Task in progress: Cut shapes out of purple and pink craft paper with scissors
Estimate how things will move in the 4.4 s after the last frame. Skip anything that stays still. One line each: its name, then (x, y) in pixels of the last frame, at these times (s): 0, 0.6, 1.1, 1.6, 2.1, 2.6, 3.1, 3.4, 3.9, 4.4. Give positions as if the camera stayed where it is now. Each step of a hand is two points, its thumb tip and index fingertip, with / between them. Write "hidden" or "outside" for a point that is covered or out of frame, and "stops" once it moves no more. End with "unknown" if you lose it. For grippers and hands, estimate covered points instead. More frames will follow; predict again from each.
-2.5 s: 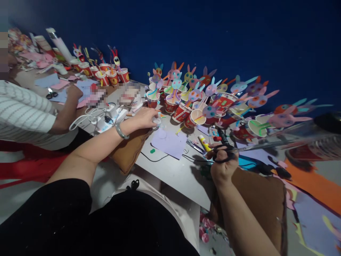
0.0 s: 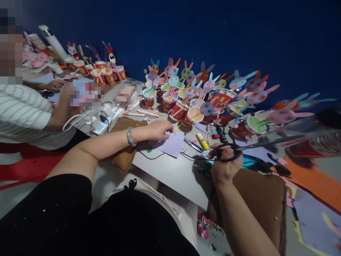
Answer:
black-handled scissors: (238, 149) (247, 149) (246, 148) (249, 150) (253, 151) (251, 149) (254, 151) stops
purple paper sheet with traced outlines: (169, 144) (170, 142) (168, 143) (170, 149) (170, 149) (170, 149) (167, 143) (165, 135) (164, 128) (164, 128)
right hand: (229, 147)/(219, 152) (236, 146)/(223, 150) (235, 146)/(224, 150) (239, 147)/(225, 151) (241, 147)/(227, 151) (241, 146)/(227, 151) (243, 148)/(228, 151) stops

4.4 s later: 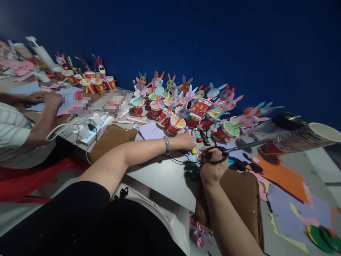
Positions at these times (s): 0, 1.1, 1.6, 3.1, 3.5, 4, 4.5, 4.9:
black-handled scissors: (227, 151) (225, 151) (195, 153) (191, 151) (194, 158) (187, 149) (197, 156) (210, 156)
small purple paper piece: hidden hidden (150, 149) (149, 154) (154, 154) (155, 150) (153, 147) (163, 148)
right hand: (218, 149)/(208, 153) (217, 149)/(207, 153) (188, 150)/(191, 151) (186, 151)/(190, 152) (192, 158)/(202, 163) (188, 151)/(195, 155) (198, 162)/(206, 166) (210, 161)/(227, 170)

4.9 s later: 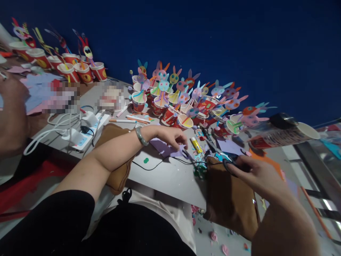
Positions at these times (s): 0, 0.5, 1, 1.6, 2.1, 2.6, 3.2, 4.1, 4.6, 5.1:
black-handled scissors: (222, 158) (220, 139) (208, 144) (215, 142) (213, 142) (203, 150) stops
small purple paper piece: (174, 151) (194, 147) (196, 149) (198, 134) (202, 142) (194, 112) (201, 132) stops
left hand: (177, 150)/(185, 150) (199, 148)/(196, 142) (201, 153)/(198, 145) (198, 132)/(195, 129) (204, 146)/(194, 144) (195, 115)/(187, 118) (203, 134)/(193, 134) (199, 133)/(193, 133) (199, 133)/(193, 133) (202, 135)/(193, 135)
right hand: (222, 163)/(239, 171) (213, 143)/(205, 145) (201, 150)/(204, 153) (204, 148)/(208, 153) (202, 151)/(206, 153) (195, 159)/(199, 159) (200, 157)/(198, 158) (200, 155)/(198, 161) (197, 155)/(198, 162) (200, 156)/(199, 163)

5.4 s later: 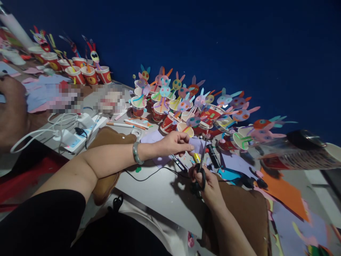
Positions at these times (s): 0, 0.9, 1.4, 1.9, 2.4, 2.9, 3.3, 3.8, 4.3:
black-handled scissors: (201, 164) (212, 163) (209, 160) (206, 163) (213, 161) (207, 173) (204, 174) (218, 167) (218, 166)
small purple paper piece: (197, 145) (196, 149) (197, 162) (192, 166) (194, 162) (192, 159) (194, 163) (197, 164) (197, 165)
left hand: (200, 149)/(190, 147) (199, 152)/(190, 151) (195, 158)/(189, 163) (195, 174)/(188, 168) (193, 163)/(190, 162) (190, 157)/(192, 155) (192, 162)/(192, 161) (197, 161)/(194, 166) (199, 169)/(191, 167)
right hand: (195, 171)/(195, 180) (202, 167)/(200, 176) (197, 166)/(203, 174) (193, 169)/(201, 175) (199, 166)/(200, 167) (200, 171)/(202, 164) (196, 172)/(199, 173) (197, 168)/(203, 169) (197, 167)/(203, 170)

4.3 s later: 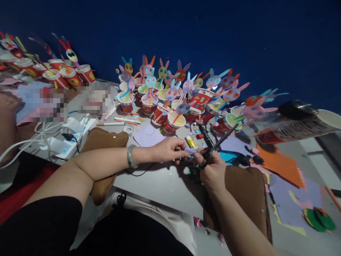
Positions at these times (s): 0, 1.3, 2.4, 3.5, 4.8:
right hand: (191, 154)/(198, 155) (191, 154)/(194, 149) (192, 152)/(196, 154) (191, 152)/(195, 154) (196, 152)/(197, 157)

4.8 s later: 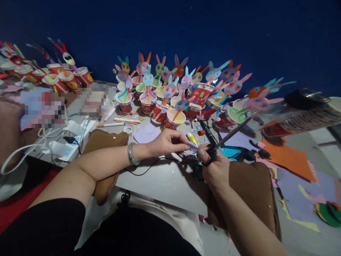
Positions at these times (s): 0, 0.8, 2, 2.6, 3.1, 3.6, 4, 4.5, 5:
black-handled scissors: (216, 148) (205, 148) (205, 146) (200, 146) (203, 144) (199, 146) (202, 145) (220, 144) (213, 146)
left hand: (194, 150)/(187, 147) (196, 150)/(186, 148) (192, 158)/(192, 147) (191, 158)/(185, 159) (189, 154)/(185, 155) (193, 155)/(186, 154) (194, 152)/(186, 152) (187, 150)/(184, 151) (188, 153)/(183, 153)
right hand: (198, 149)/(199, 154) (192, 151)/(198, 155) (192, 151)/(198, 154) (189, 152)/(194, 156) (191, 149)/(197, 156) (189, 150)/(193, 154) (191, 149)/(199, 157) (203, 144)/(204, 150) (191, 152)/(202, 151)

